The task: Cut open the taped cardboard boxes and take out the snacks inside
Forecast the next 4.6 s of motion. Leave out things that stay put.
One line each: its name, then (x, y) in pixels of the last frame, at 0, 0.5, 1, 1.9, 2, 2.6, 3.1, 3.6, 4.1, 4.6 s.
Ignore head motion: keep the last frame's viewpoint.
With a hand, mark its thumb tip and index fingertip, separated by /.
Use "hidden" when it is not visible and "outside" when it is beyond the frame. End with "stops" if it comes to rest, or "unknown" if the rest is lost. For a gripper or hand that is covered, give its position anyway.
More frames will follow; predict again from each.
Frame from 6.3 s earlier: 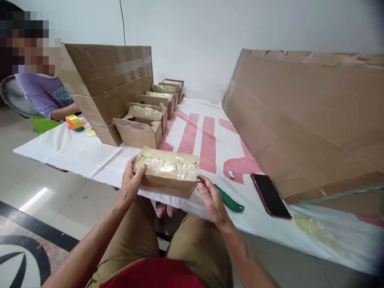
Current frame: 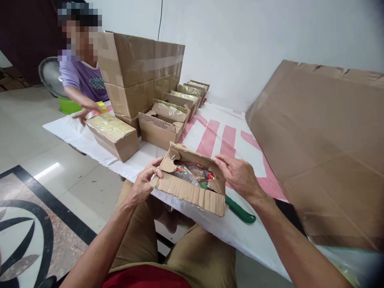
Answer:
small taped cardboard box with creased flap: (191, 180) (196, 180) (196, 180) (193, 177) (193, 178) (190, 178) (191, 178) (190, 174) (193, 171) (193, 171)
red and clear rice cracker bag: (193, 174) (193, 174) (193, 174) (193, 174) (193, 174) (193, 174) (187, 171) (202, 142) (203, 146) (205, 154)
left hand: (165, 178)/(160, 179) (152, 171)/(156, 164) (138, 147)/(134, 137) (193, 177)/(181, 179) (189, 178)/(178, 178) (162, 165)/(159, 162) (169, 174)/(166, 161) (168, 170)/(167, 159) (166, 168)/(169, 157) (175, 172)/(173, 143)
right hand: (216, 160)/(211, 160) (208, 155)/(208, 162) (204, 162)/(201, 163) (205, 179)/(208, 184) (213, 179)/(218, 185) (224, 186)/(224, 186) (204, 180)/(202, 178) (235, 142)/(236, 149) unknown

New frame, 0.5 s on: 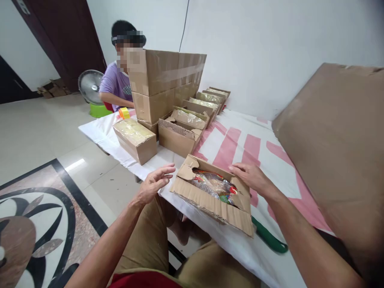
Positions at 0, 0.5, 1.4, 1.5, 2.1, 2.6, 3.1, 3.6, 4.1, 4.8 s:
small taped cardboard box with creased flap: (213, 192) (214, 192) (212, 189) (213, 190) (208, 189) (209, 189) (209, 185) (211, 182) stops
red and clear rice cracker bag: (213, 185) (213, 185) (213, 185) (213, 185) (213, 185) (205, 181) (227, 154) (231, 161) (241, 173) (294, 159)
left hand: (170, 178)/(174, 171) (156, 152)/(152, 142) (214, 190)/(199, 190) (209, 190)/(196, 188) (180, 172)/(176, 169) (187, 183)/(184, 169) (185, 179)/(184, 166) (189, 179)/(190, 166) (206, 186)/(198, 154) (211, 145)/(198, 128)
right hand: (229, 167)/(228, 174) (224, 174)/(220, 175) (227, 194)/(229, 199) (237, 195)/(241, 201) (249, 204)/(249, 204) (223, 194)/(221, 191) (266, 156)/(266, 164) unknown

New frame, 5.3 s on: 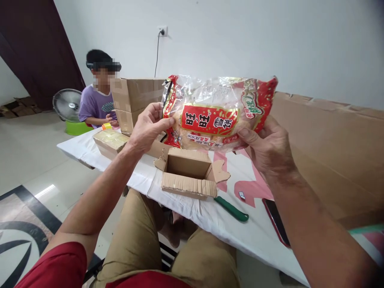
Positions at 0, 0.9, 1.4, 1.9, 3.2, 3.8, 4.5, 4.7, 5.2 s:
small taped cardboard box with creased flap: (189, 174) (189, 174) (189, 174) (189, 174) (194, 174) (195, 180) (149, 164) (148, 164) (145, 162)
red and clear rice cracker bag: (216, 113) (140, 127) (145, 153) (153, 152) (156, 142) stops
left hand: (173, 120)/(168, 109) (120, 137)/(105, 128) (132, 161)/(129, 154) (142, 153)/(136, 143) (174, 180)/(171, 162) (170, 177)/(169, 170) (131, 165)/(125, 159) (132, 171)/(126, 164) (133, 166)/(126, 160)
right hand: (236, 129)/(241, 117) (167, 140)/(169, 123) (159, 149)/(161, 145) (163, 148)/(169, 148) unknown

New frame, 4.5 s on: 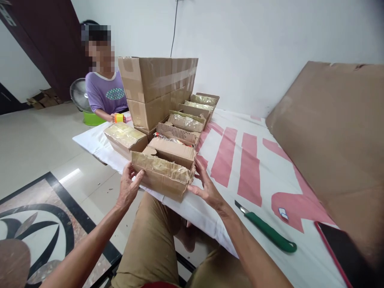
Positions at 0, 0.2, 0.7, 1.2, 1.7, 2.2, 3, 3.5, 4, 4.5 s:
small taped cardboard box with creased flap: (164, 168) (163, 169) (160, 165) (159, 164) (160, 162) (174, 148) (181, 139) stops
small taped cardboard box: (125, 139) (125, 139) (125, 139) (125, 139) (125, 139) (125, 139) (125, 139) (125, 139) (132, 147) (223, 194)
left hand: (143, 170)/(137, 161) (144, 177)/(138, 167) (146, 170)/(138, 161) (154, 191)/(136, 173) (167, 182)/(146, 164) (177, 163)/(161, 147) (179, 164)/(171, 149) (129, 168)/(131, 162) (116, 145)/(109, 144) (184, 195)/(183, 187)
right hand: (187, 186)/(194, 156) (185, 189)/(193, 154) (183, 183)/(188, 152) (187, 185)/(194, 157) (177, 190)/(188, 163) unknown

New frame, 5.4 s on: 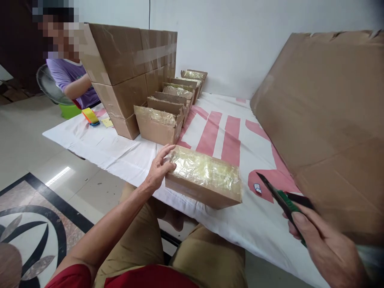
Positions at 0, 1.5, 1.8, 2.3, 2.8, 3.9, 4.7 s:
green utility knife: (287, 205) (203, 165) (213, 168) (242, 180) hidden hidden (260, 221)
small taped cardboard box: (203, 178) (200, 181) (202, 179) (205, 180) (205, 180) (203, 185) (206, 186)
left hand: (173, 164)/(174, 146) (173, 167)/(181, 153) (173, 168)/(181, 154) (174, 170)/(182, 156) (175, 169)/(182, 156) (157, 176)/(160, 163) (176, 194)/(192, 186)
right hand: (287, 210)/(278, 203) (207, 166)/(216, 174) (221, 171)/(225, 179) (244, 180)/(247, 186) unknown

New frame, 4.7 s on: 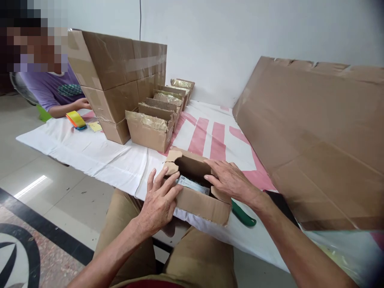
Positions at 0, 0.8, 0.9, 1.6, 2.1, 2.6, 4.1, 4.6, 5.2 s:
small taped cardboard box: (197, 187) (200, 181) (198, 183) (201, 179) (201, 179) (201, 179) (201, 179) (206, 178) (133, 152)
green and white drink carton: (192, 186) (186, 168) (194, 166) (136, 180) (108, 165) (142, 151) (150, 146) (150, 146) hidden
left hand: (169, 197)/(184, 188) (169, 195)/(180, 186) (168, 194)/(179, 185) (140, 197)/(131, 174) (101, 169)/(95, 165) (136, 149)/(133, 147) (169, 190)/(167, 163) (179, 170)/(176, 163) (103, 161)/(100, 153)
right hand: (208, 173)/(203, 164) (191, 177)/(193, 170) (194, 172)/(195, 163) (138, 179)/(150, 162) (118, 165)/(126, 163) (148, 156)/(151, 154) (228, 238)/(223, 229) (220, 203)/(230, 185) (157, 177)/(165, 154)

